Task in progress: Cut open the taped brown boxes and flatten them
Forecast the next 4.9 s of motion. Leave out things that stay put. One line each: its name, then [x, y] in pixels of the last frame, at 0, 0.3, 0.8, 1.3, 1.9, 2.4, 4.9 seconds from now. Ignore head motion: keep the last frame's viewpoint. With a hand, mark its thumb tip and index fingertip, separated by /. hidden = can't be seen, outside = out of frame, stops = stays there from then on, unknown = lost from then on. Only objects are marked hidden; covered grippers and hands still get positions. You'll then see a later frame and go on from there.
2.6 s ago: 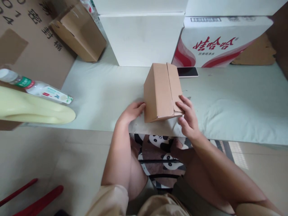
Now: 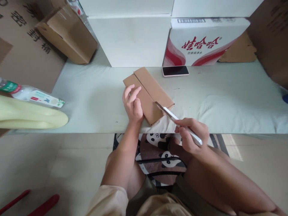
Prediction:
small brown cardboard box: [149, 96] [149, 96] [149, 95] [146, 96] [150, 93] [156, 91] [149, 98]
white utility knife: [179, 123] [184, 126] [201, 103] [182, 104] [179, 96] hidden hidden
left hand: [135, 97]/[140, 88] [136, 97]/[141, 88] [135, 98]/[140, 88] [132, 100]/[136, 90] [125, 100]/[127, 99] [132, 98]/[133, 97] [113, 92]/[120, 92]
right hand: [180, 126]/[174, 127] [185, 129]/[178, 130] [197, 118]/[196, 109] [177, 113]/[176, 105] [165, 116]/[166, 106] [169, 107]/[178, 102] [183, 102]/[181, 100]

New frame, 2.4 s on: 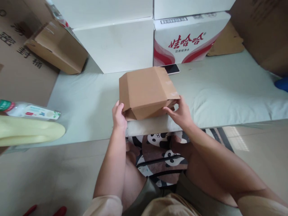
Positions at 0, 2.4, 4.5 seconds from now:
small brown cardboard box: [148, 92] [141, 101] [144, 94]
left hand: [124, 102]/[126, 101] [105, 99]/[113, 98] [113, 100]/[115, 99]
right hand: [162, 107]/[171, 100] [174, 100]/[173, 99] [181, 95]/[175, 98]

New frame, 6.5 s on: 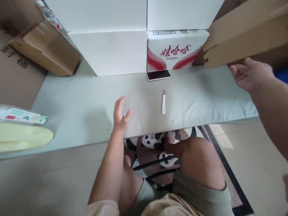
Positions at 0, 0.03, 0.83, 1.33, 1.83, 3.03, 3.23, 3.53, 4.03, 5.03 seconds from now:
small brown cardboard box: [245, 35] [241, 33] [208, 56] stops
small brown cardboard box: [47, 49] [47, 49] [47, 49] [47, 49] [47, 49] [142, 108] [148, 108] [139, 111] [125, 118] [135, 114]
left hand: [131, 110]/[126, 97] [131, 110]/[126, 97] [120, 113]/[120, 114] [97, 118]/[95, 120] [85, 122]/[80, 123] [64, 118]/[80, 106] [86, 114]/[100, 107] [95, 106]/[109, 111] [97, 106]/[110, 117] [111, 133]/[119, 135]
right hand: [235, 63]/[235, 70] [228, 65]/[229, 70] [184, 111]/[182, 105] [168, 97]/[171, 97] [66, 80]/[66, 76] [145, 116]/[145, 113] [160, 112]/[155, 101] [163, 110]/[163, 95] [170, 116]/[171, 105] [179, 110]/[177, 96]

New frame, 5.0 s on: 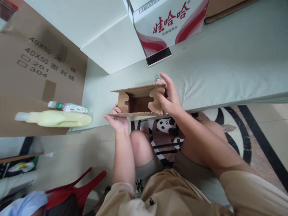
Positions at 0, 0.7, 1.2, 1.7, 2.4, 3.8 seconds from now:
white utility knife: [158, 79] [158, 79] [158, 79] [158, 79] [160, 85] [161, 119]
small brown cardboard box: [139, 101] [145, 101] [138, 97] [131, 85] [144, 92] [145, 91]
left hand: [100, 115]/[116, 118] [123, 100]/[122, 98] [112, 102]/[113, 100] [135, 104]/[141, 105] [145, 107]/[148, 100] [145, 110]/[146, 105]
right hand: [157, 93]/[152, 80] [162, 87]/[158, 96] [161, 89]/[160, 86] [160, 102]/[151, 92] [163, 94]/[159, 91] [160, 124]/[157, 123]

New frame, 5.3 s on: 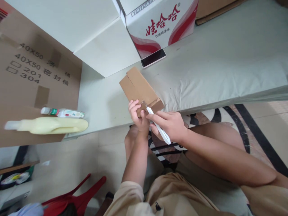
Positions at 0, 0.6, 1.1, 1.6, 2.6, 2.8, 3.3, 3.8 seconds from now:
white utility knife: [158, 124] [159, 121] [159, 123] [161, 121] [173, 96] [173, 87] [175, 89] [176, 81]
small brown cardboard box: [140, 92] [140, 91] [140, 92] [140, 91] [140, 92] [140, 92] [138, 93] [133, 98]
left hand: [141, 111]/[141, 107] [142, 112]/[142, 108] [142, 111]/[142, 107] [143, 112]/[142, 107] [142, 111]/[142, 107] [142, 112]/[141, 108] [141, 112]/[130, 108] [121, 117]/[113, 116]
right hand: [151, 124]/[147, 118] [151, 118]/[149, 117] [152, 117]/[149, 117] [152, 117]/[149, 116] [167, 98]/[163, 89] [167, 96]/[170, 80] [166, 101]/[173, 84] [164, 94]/[162, 92]

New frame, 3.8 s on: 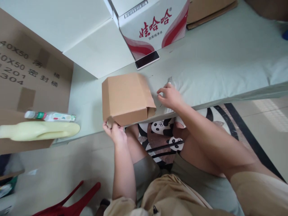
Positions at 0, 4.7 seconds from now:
small brown cardboard box: [127, 100] [136, 96]
left hand: [116, 119]/[107, 119] [113, 98]/[121, 98]
right hand: [158, 95]/[157, 94] [164, 70]/[154, 79]

